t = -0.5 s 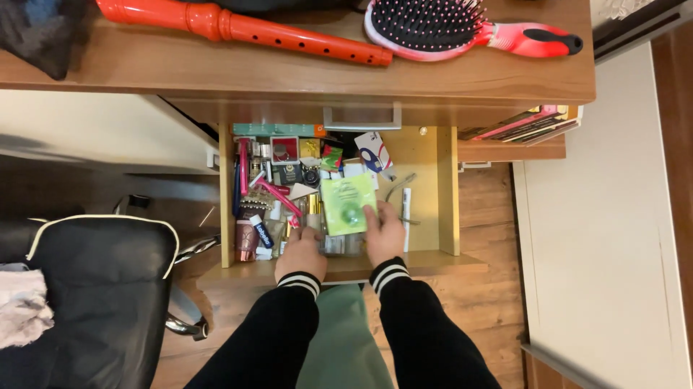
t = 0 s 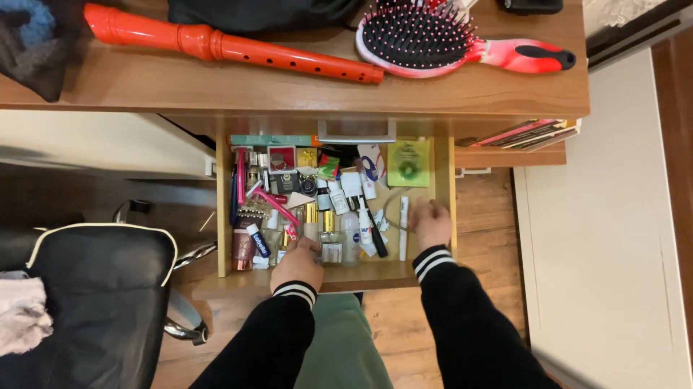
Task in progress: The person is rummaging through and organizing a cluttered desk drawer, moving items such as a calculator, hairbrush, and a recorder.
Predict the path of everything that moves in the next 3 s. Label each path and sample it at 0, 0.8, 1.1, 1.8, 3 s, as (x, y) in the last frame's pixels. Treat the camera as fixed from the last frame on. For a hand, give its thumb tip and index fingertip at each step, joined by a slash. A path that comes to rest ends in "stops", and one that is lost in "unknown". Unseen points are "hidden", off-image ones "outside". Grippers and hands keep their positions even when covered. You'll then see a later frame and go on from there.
roll-on deodorant with pale cap: (350, 236) (347, 224) (338, 223) (296, 224) (243, 225)
square glass perfume bottle with gold cap: (330, 242) (330, 242) (329, 239) (327, 234) (324, 217)
slim glass perfume bottle with gold cap: (311, 223) (311, 223) (311, 223) (311, 223) (303, 239)
left hand: (314, 267)/(317, 254) (316, 242)/(313, 242) (328, 231)/(316, 239) (319, 229)/(292, 236) (269, 220)/(258, 218)
right hand: (414, 202)/(425, 201) (331, 243)/(356, 236) (328, 248)/(338, 238) (324, 247)/(339, 232) (310, 233)/(323, 202)

